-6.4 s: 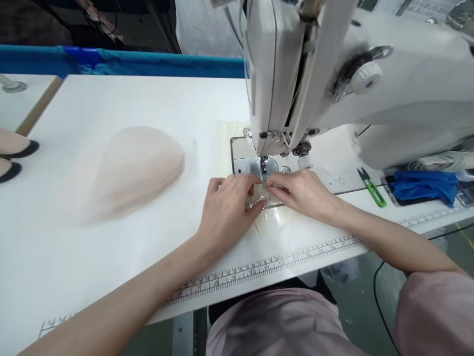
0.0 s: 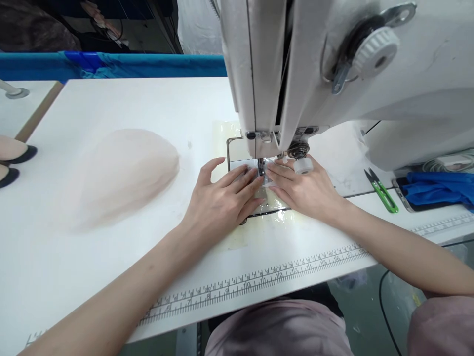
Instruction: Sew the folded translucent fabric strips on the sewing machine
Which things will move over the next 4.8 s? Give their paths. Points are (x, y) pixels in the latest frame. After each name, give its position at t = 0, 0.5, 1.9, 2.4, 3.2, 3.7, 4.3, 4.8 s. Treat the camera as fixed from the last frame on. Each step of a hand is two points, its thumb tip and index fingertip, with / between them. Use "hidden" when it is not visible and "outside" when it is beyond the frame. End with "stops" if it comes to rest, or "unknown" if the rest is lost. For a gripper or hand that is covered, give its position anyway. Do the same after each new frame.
left hand: (261, 196)/(268, 182) (263, 195)/(270, 183) (267, 204)/(265, 186) (269, 207)/(267, 183) (260, 202)/(269, 192) (258, 203)/(268, 190) (258, 207)/(267, 188) (259, 199)/(268, 181)
right hand: (273, 184)/(270, 175) (272, 183)/(272, 172) (285, 187)/(272, 190) (286, 185)/(271, 182) (285, 186)/(268, 186) (273, 193)/(270, 194) (273, 203)/(268, 192) (273, 196)/(267, 187)

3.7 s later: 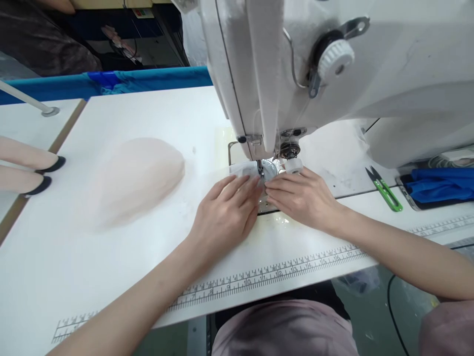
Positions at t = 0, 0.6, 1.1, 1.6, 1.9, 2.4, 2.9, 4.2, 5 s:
translucent pale pink fabric piece: (261, 177) (260, 178) (260, 179) (255, 178) (255, 177) (256, 166) (245, 176) (138, 170) hidden
left hand: (256, 204)/(266, 191) (257, 207)/(265, 189) (257, 200)/(265, 182) (259, 210)/(265, 195) (258, 207)/(262, 192) (257, 195)/(261, 178) (227, 180)/(234, 184) (113, 149)/(123, 154) (189, 211)/(200, 197)
right hand: (271, 193)/(268, 194) (270, 203)/(266, 192) (270, 196)/(265, 188) (286, 186)/(268, 189) (284, 186)/(268, 187) (285, 182)/(269, 179) (280, 188)/(261, 183) (148, 145)/(161, 158) (300, 196)/(290, 200)

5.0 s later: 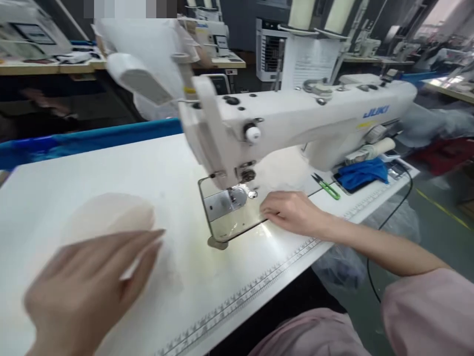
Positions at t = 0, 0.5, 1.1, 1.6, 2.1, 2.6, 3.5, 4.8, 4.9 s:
translucent pale pink fabric piece: hidden hidden (298, 179) (288, 219) (274, 261) (252, 252) (231, 270) (239, 235) (239, 234)
left hand: (170, 253)/(181, 235) (286, 208)/(287, 203) (295, 194)/(289, 178) (279, 221)/(275, 227) (256, 251)/(261, 262) (242, 228)/(248, 251) (236, 239)/(231, 277) (224, 229)/(223, 231) (225, 230)/(224, 232)
right hand: (269, 208)/(263, 214) (289, 175)/(279, 179) (299, 165)/(295, 171) (297, 224)/(328, 233) (259, 234)/(257, 241) (258, 249)/(247, 254) (275, 227)/(267, 216) (243, 227)/(236, 222) (243, 227)/(235, 221)

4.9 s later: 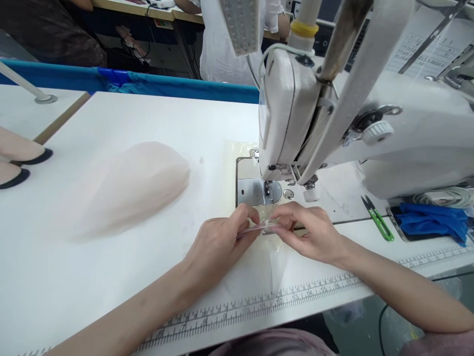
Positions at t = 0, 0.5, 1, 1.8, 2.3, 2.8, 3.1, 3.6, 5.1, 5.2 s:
translucent pale pink fabric piece: (269, 237) (269, 238) (268, 239) (268, 239) (268, 239) (268, 239) (267, 241) (272, 246) (274, 218) (273, 217)
left hand: (254, 224)/(253, 226) (256, 224)/(254, 226) (254, 225)/(254, 227) (255, 226)/(254, 228) (255, 226)/(254, 230) (257, 226)/(254, 230) (260, 229)/(263, 224) (262, 230)/(258, 233) (265, 219)/(274, 205) (265, 220)/(274, 205)
right hand: (274, 231)/(270, 221) (275, 231)/(270, 224) (275, 230)/(269, 224) (274, 231)/(269, 222) (275, 231)/(270, 226) (275, 230)/(269, 229) (281, 234)/(267, 237) (274, 223)/(271, 227) (280, 205)/(276, 197) (280, 205)/(276, 197)

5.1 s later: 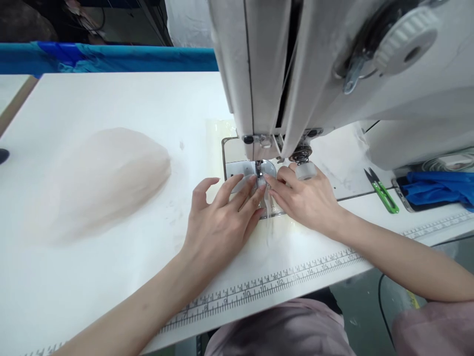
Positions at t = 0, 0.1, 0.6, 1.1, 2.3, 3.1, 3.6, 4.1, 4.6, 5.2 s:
translucent pale pink fabric piece: (267, 202) (267, 201) (267, 201) (270, 218) (270, 208) (262, 184) (261, 189) (262, 188) (261, 185) (259, 178)
left hand: (258, 204)/(267, 187) (258, 204)/(267, 187) (257, 202)/(268, 185) (259, 250)/(260, 236) (259, 226)/(268, 218) (255, 205)/(267, 192) (250, 199)/(253, 198) (256, 210)/(264, 196) (255, 208)/(262, 193) (253, 199)/(261, 185)
right hand: (273, 187)/(269, 179) (273, 187)/(269, 179) (273, 183)/(269, 174) (284, 218)/(282, 216) (283, 204)/(280, 215) (277, 186)/(272, 193) (276, 185)/(269, 190) (277, 191)/(271, 200) (276, 192)/(268, 199) (277, 184)/(267, 189)

